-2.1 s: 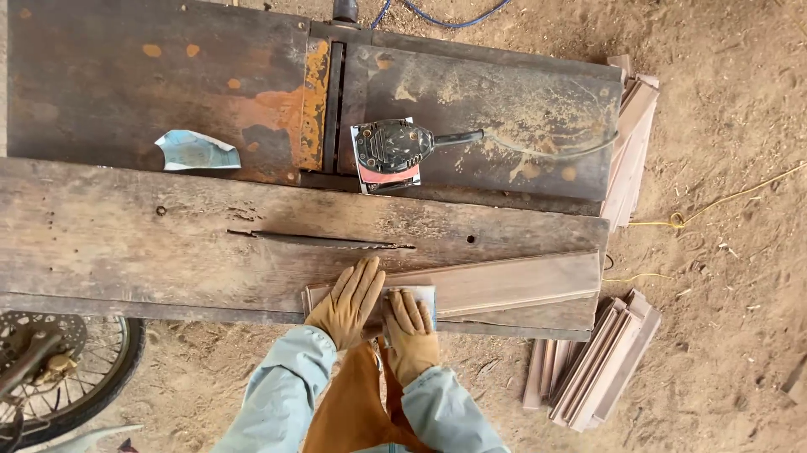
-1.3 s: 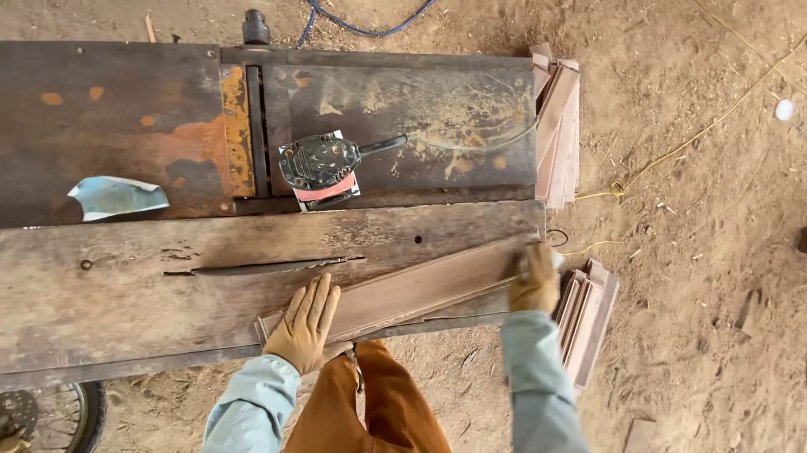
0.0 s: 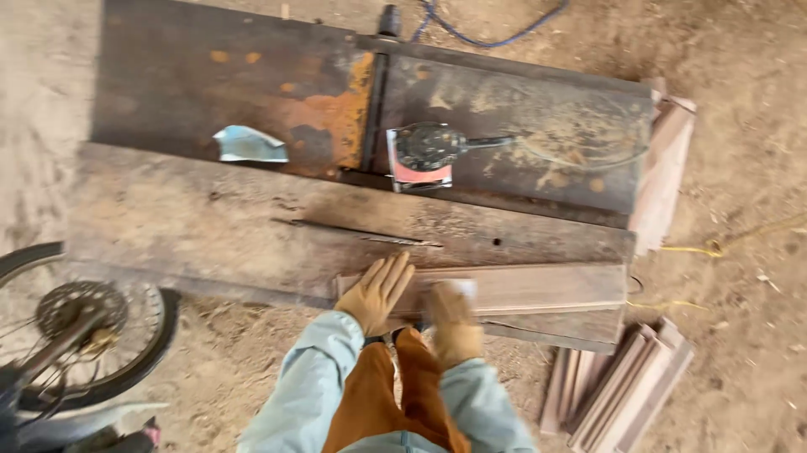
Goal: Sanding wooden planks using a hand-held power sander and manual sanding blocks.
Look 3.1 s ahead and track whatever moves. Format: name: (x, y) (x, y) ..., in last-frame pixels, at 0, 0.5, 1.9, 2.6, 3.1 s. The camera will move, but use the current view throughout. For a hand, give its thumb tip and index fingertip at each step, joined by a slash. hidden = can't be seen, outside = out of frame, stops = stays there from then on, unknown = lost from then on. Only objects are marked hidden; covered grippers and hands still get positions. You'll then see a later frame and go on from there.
white folded sandpaper: (456, 293) (391, 300) (406, 293) (416, 279) (393, 282)
long grooved wooden plank: (484, 289) (470, 295) (451, 286) (466, 283) (474, 291)
left hand: (401, 310)/(405, 265) (358, 354)/(346, 312) (339, 370)/(347, 304) (350, 361)/(356, 297) (332, 311)/(335, 286)
right hand: (449, 324)/(440, 290) (404, 328)/(387, 298) (428, 321)/(406, 289) (425, 320)/(398, 283) (389, 287)/(383, 271)

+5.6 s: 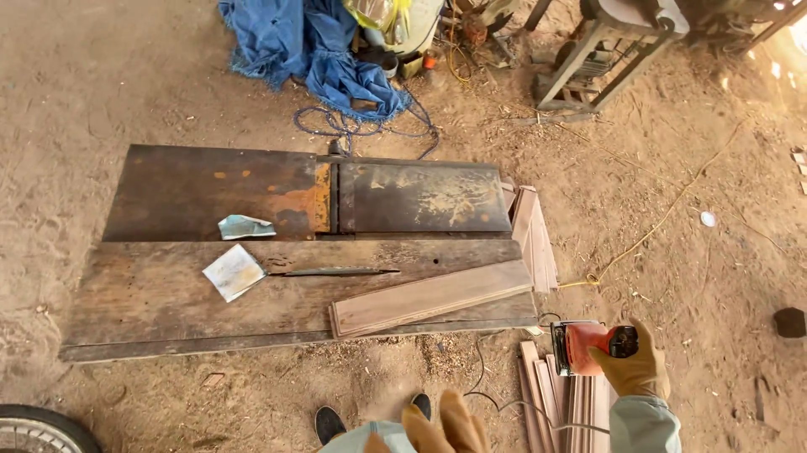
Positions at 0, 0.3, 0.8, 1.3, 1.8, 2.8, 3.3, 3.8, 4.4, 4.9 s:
red and black power sander: (589, 347) (599, 349) (568, 301) (520, 272) (506, 271) (443, 286) (421, 292) (410, 295) (445, 285) (518, 264)
long grooved wooden plank: (431, 298) (431, 298) (441, 287) (439, 299) (438, 299) (452, 294) (453, 294) (454, 294) (437, 299) (454, 291)
left hand: (436, 445)/(426, 405) (386, 364)/(367, 328) (372, 352)/(349, 304) (370, 350)/(352, 303) (373, 349)/(357, 305) (378, 347)/(356, 302) (376, 346)/(355, 302) (366, 339)/(355, 303) (369, 349)/(349, 303) (376, 344)/(354, 298)
right hand: (594, 347)/(630, 322) (604, 353)/(630, 321) (572, 302)/(589, 277) (526, 272)/(535, 240) (510, 271)/(517, 241) (444, 285)/(448, 253) (418, 293)/(424, 260) (407, 301)/(412, 268) (440, 274)/(451, 257) (522, 261)/(529, 229)

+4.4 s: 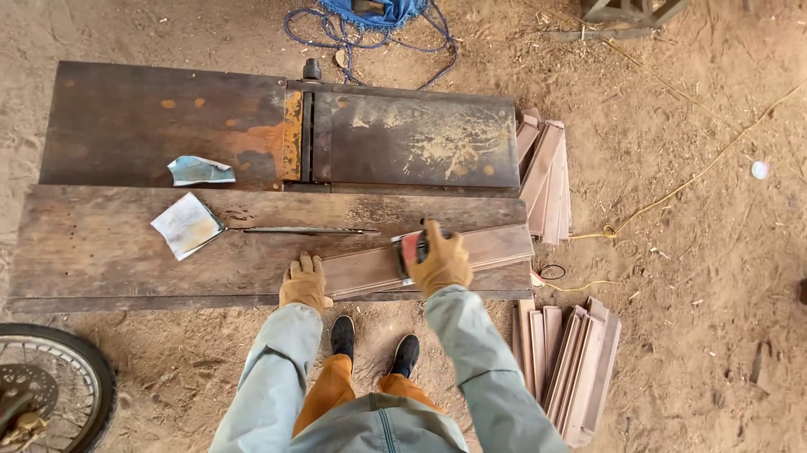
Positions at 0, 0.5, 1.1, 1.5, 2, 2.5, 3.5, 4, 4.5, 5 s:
red and black power sander: (414, 254) (508, 237) (538, 234) (487, 244) (410, 262) (357, 274) (318, 277) (312, 280) (320, 283) (384, 273)
long grooved wooden plank: (411, 262) (431, 256) (436, 255) (429, 258) (426, 261) (412, 271) (442, 260) (448, 262) (456, 262) (439, 265)
left hand: (330, 305)/(313, 254) (337, 300)/(319, 250) (343, 297)/(325, 247) (343, 297)/(325, 246) (340, 301)/(323, 249) (331, 310)/(299, 264) (341, 292)/(342, 291) (346, 297)/(343, 311) (323, 295)/(347, 297) (331, 298)/(339, 303)
right hand: (407, 242)/(424, 223) (512, 236)/(528, 199) (543, 235)/(561, 202) (489, 246)/(504, 207) (412, 265)/(425, 224) (360, 280)/(370, 239) (321, 283)/(330, 242) (317, 287)/(323, 244) (324, 289)/(332, 248) (386, 277)/(400, 239)

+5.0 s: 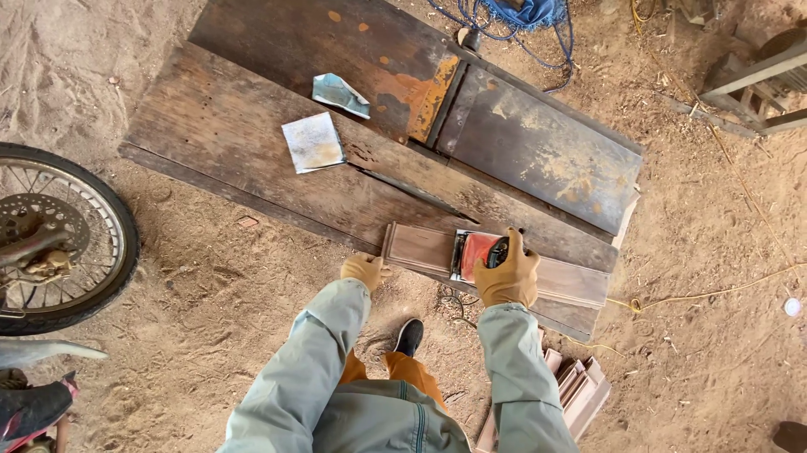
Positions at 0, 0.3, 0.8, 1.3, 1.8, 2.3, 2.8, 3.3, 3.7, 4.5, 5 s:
red and black power sander: (479, 255) (535, 263) (604, 269) (625, 267) (566, 264) (480, 252) (417, 237) (397, 234) (396, 237) (459, 244) (548, 266)
long grooved wooden plank: (496, 266) (489, 257) (483, 249) (486, 247) (487, 254) (485, 260) (495, 267) (501, 266) (495, 263) (489, 262) (481, 259)
left hand: (381, 258)/(384, 265) (372, 251)/(372, 260) (363, 250)/(355, 243) (373, 257)/(358, 244) (374, 262)/(361, 252) (374, 269)/(362, 256) (378, 260)/(374, 266) (383, 268)/(386, 263) (387, 274)/(384, 260) (381, 255)/(376, 266) (375, 250)/(371, 256)
right hand: (481, 260)/(509, 230) (538, 265)/(569, 237) (608, 271)/(640, 247) (631, 270)/(662, 247) (569, 266)/(597, 237) (482, 255)/(507, 222) (419, 241)/(439, 205) (398, 243)/(419, 202) (397, 243)/(417, 203) (459, 249)/(486, 216) (551, 269)/(581, 242)

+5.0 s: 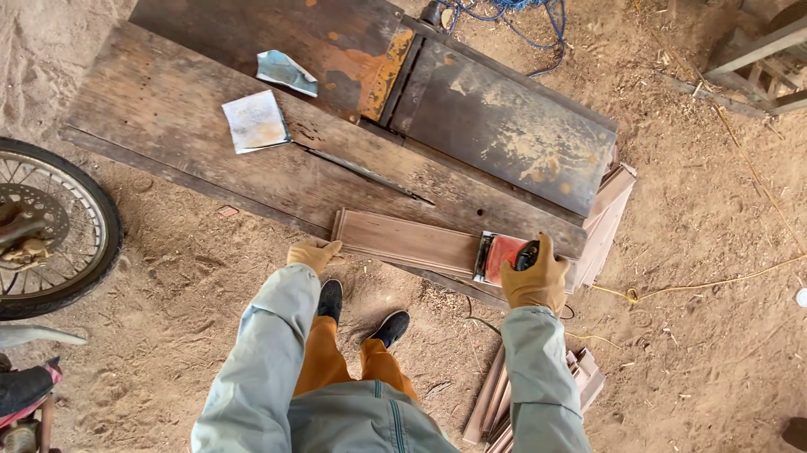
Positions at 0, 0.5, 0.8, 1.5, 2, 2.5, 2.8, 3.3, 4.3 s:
red and black power sander: (504, 258) (565, 269) (585, 270) (506, 260) (406, 249) (351, 241) (331, 234) (314, 231) (472, 263)
left hand: (339, 241)/(337, 248) (335, 239)/(331, 249) (332, 236)/(330, 244) (337, 240)/(332, 250) (334, 246)/(331, 257) (294, 226)/(330, 253) (284, 226)/(327, 253) (284, 223)/(332, 248) (328, 244)/(331, 251)
right hand: (508, 261)/(539, 232) (571, 272)/(602, 247) (591, 272)/(624, 248) (508, 262)/(535, 234) (407, 253)/(432, 218) (352, 244)/(375, 208) (330, 238)/(354, 200) (316, 237)/(337, 197) (476, 265)/(507, 238)

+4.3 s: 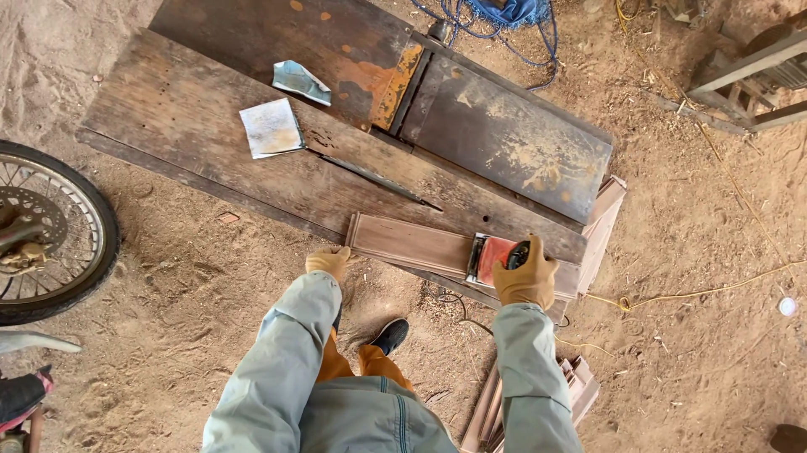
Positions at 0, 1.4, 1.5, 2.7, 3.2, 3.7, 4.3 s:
red and black power sander: (496, 260) (578, 267) (562, 266) (380, 225) (360, 224) (421, 241) (556, 267)
left hand: (349, 248)/(351, 255) (350, 243)/(349, 248) (351, 244)/(351, 249) (354, 244)/(358, 249) (322, 228)/(350, 248) (342, 252)/(340, 261) (344, 255)/(343, 259)
right hand: (500, 262)/(529, 236) (581, 272)/(611, 244) (565, 270)/(595, 240) (381, 232)/(403, 195) (358, 221)/(383, 196) (416, 237)/(442, 218) (558, 271)/(583, 246)

